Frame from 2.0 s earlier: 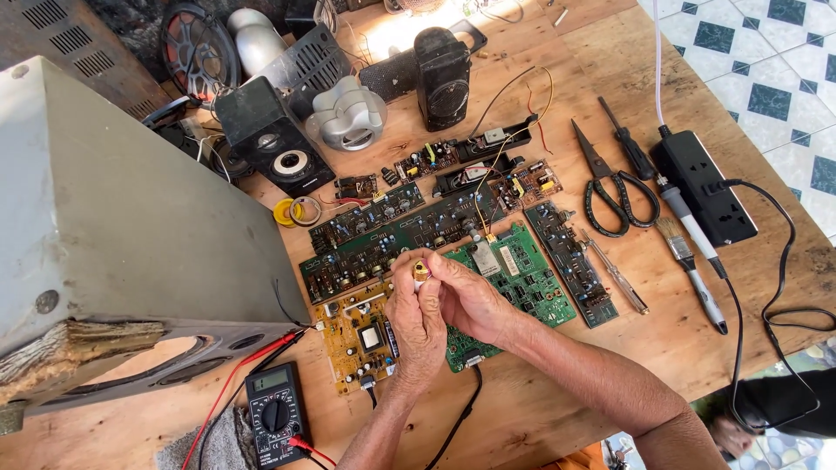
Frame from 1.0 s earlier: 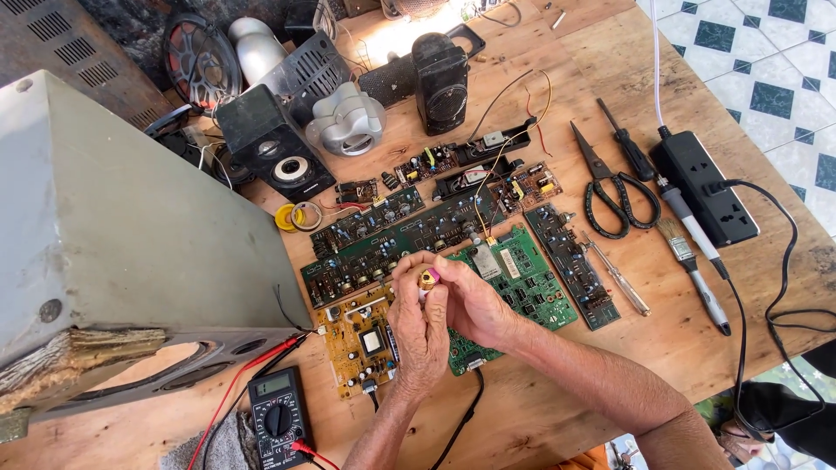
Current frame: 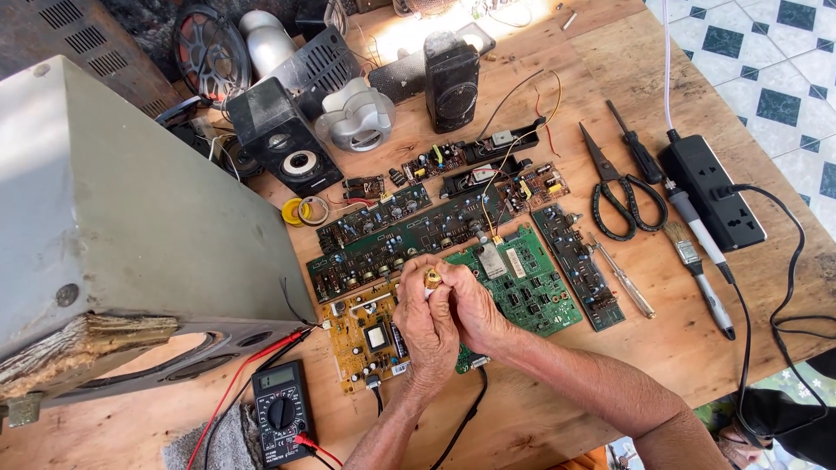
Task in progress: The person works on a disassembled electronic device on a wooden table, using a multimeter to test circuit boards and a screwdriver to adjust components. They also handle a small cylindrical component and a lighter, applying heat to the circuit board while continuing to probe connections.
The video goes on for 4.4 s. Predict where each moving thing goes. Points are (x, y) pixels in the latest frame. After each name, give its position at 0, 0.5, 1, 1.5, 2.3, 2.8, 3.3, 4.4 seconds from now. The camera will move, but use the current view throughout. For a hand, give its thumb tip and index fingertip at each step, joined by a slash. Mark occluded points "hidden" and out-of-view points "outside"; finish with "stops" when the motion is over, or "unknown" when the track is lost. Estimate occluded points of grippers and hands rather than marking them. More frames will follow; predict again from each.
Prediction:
pink and white lighter: (431, 281) (429, 276) (428, 273) (424, 274) (380, 269) (410, 306) (408, 316) (369, 323)
left hand: (441, 278)/(440, 265) (437, 274)/(435, 261) (439, 272)/(434, 257) (441, 276)/(440, 269) (388, 277)/(396, 265) (418, 311)/(421, 309) (417, 322)/(422, 313) (393, 318)/(392, 309)
right hand: (432, 265)/(404, 257) (436, 264)/(412, 269) (438, 243)/(405, 263) (442, 247)/(409, 261) (553, 168)/(535, 143) (580, 156)/(572, 156) (554, 150)/(572, 154) (470, 324)/(469, 327)

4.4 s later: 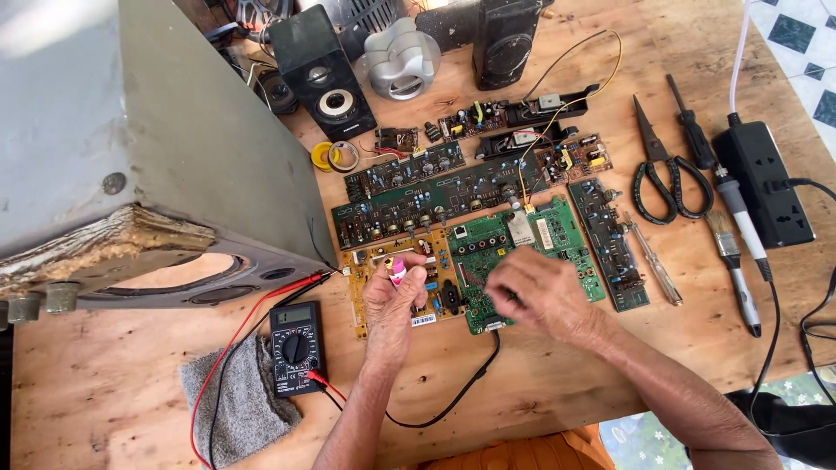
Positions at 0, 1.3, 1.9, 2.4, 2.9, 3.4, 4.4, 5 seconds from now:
pink and white lighter: (396, 270) (404, 280) (300, 341) (333, 329) (348, 329) (342, 328) (334, 340) (326, 307)
short thin black wire: (315, 245) (315, 245) (315, 245) (315, 245) (315, 246) (330, 250) (350, 294) (338, 288)
left hand: (422, 268)/(420, 259) (424, 284)/(424, 273) (319, 336)/(313, 325) (344, 333)/(336, 316) (355, 333)/(348, 314) (348, 334)/(341, 316) (351, 327)/(334, 315) (345, 292)/(338, 290)
right hand: (496, 285)/(495, 288) (495, 170)/(483, 168) (359, 243)/(343, 233) (345, 247)/(333, 239) (320, 222)/(306, 213) (339, 241)/(334, 243) (396, 275)/(382, 280) (346, 264)/(363, 281)

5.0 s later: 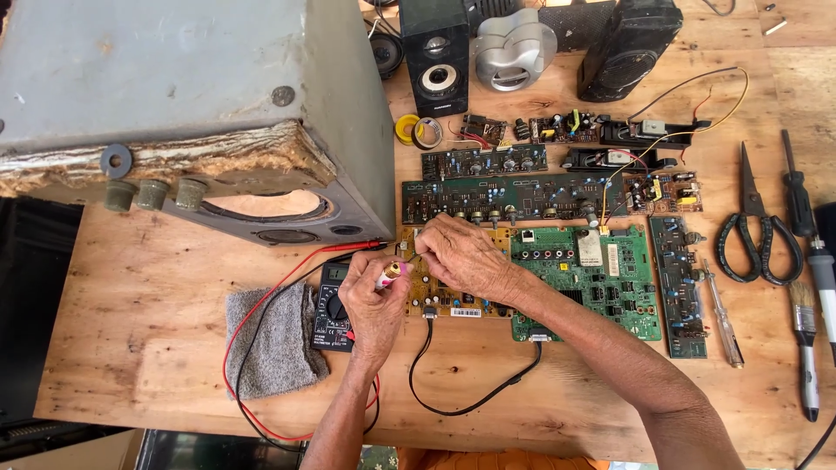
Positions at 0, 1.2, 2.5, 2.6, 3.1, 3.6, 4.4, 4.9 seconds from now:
pink and white lighter: (389, 274) (392, 254) (390, 253) (390, 253) (395, 256) (396, 256) (456, 260) (500, 242)
short thin black wire: (406, 258) (410, 239) (413, 230) (411, 230) (419, 232) (417, 227) (394, 208) (394, 208)
left hand: (410, 264)/(404, 260) (408, 244)/(401, 248) (404, 248)/(401, 244) (405, 250)/(401, 247) (411, 252)/(409, 248) (411, 254)/(410, 248) (465, 257)/(471, 274) (529, 241)/(514, 255)
right hand: (422, 238)/(433, 259) (415, 237)/(421, 233) (435, 230)/(436, 233) (435, 228)/(434, 232) (444, 229)/(449, 235) (443, 223)/(448, 227) (505, 232)/(490, 226) (534, 223)/(486, 207)

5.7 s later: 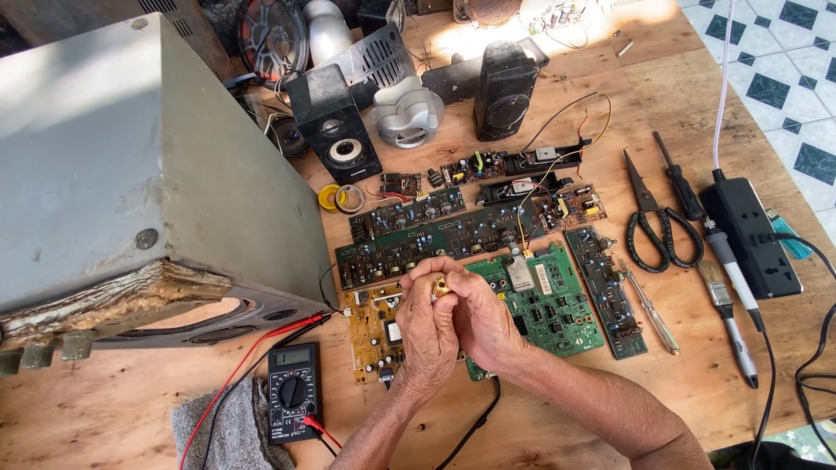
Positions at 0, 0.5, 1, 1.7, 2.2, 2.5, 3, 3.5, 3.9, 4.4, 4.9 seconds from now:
pink and white lighter: (440, 287) (436, 289) (430, 280) (434, 281) (421, 270) (428, 266) (430, 278) (317, 370) (336, 373) (328, 365) (330, 376)
left hand: (444, 293)/(447, 282) (439, 297)/(441, 282) (437, 289)/(435, 282) (442, 285)/(436, 282) (405, 279)/(427, 267) (415, 282)/(431, 259) (446, 306)/(443, 279) (330, 379)/(313, 366) (346, 378)/(324, 363) (336, 372)/(329, 379) (338, 367)/(327, 379)
right hand: (444, 279)/(405, 267) (437, 272)/(399, 267) (438, 263)/(399, 266) (435, 263)/(401, 260) (434, 253)/(398, 250) (430, 278)/(408, 261) (424, 288)/(409, 271) (432, 305)/(412, 290) (457, 305)/(436, 300) (496, 284)/(472, 281) (757, 282)/(721, 258)

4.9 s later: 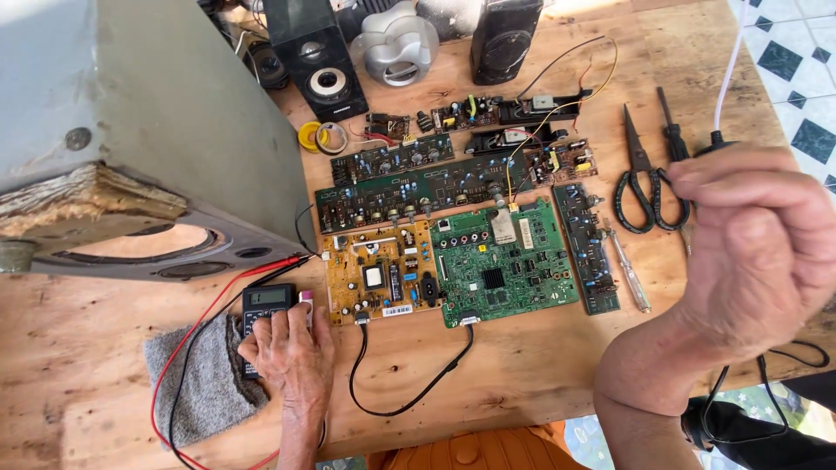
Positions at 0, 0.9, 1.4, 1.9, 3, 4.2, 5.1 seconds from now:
clear-handled tester screwdriver: (628, 270) (628, 270) (628, 270) (631, 268) (647, 176) (496, 173) (502, 164)
left hand: (317, 304)/(306, 315) (414, 255)/(407, 242) (403, 257)/(396, 240) (412, 282)/(407, 267) (432, 207)/(434, 192) (409, 215)/(413, 207) (415, 220)/(409, 204)
right hand: (746, 216)/(712, 195) outside (542, 320)/(544, 305) (640, 294)/(655, 284) (643, 167)/(628, 162) (485, 178)/(481, 172) (489, 170)/(489, 168)

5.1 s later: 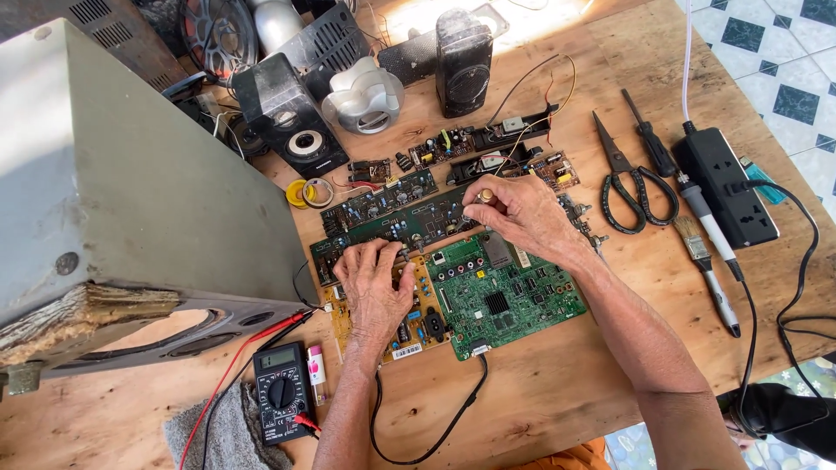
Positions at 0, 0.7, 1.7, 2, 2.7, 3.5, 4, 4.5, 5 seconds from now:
clear-handled tester screwdriver: (481, 200) (460, 180) (442, 184) (442, 185) (447, 186) (443, 231) stops
left hand: (408, 263)/(400, 249) (392, 245)/(395, 242) (396, 217)/(396, 203) (395, 214)/(396, 201) (394, 223)/(399, 205) (395, 213)/(398, 198) (400, 215)/(401, 203) (392, 220)/(401, 196) (394, 221)/(401, 194)
right hand: (469, 208)/(468, 206) (448, 185)/(443, 178) (454, 168)/(455, 172) (457, 167)/(459, 173) (452, 183)/(453, 177) (443, 237)/(452, 241) (448, 237)/(447, 220) (446, 233)/(445, 219) (453, 237)/(446, 220)

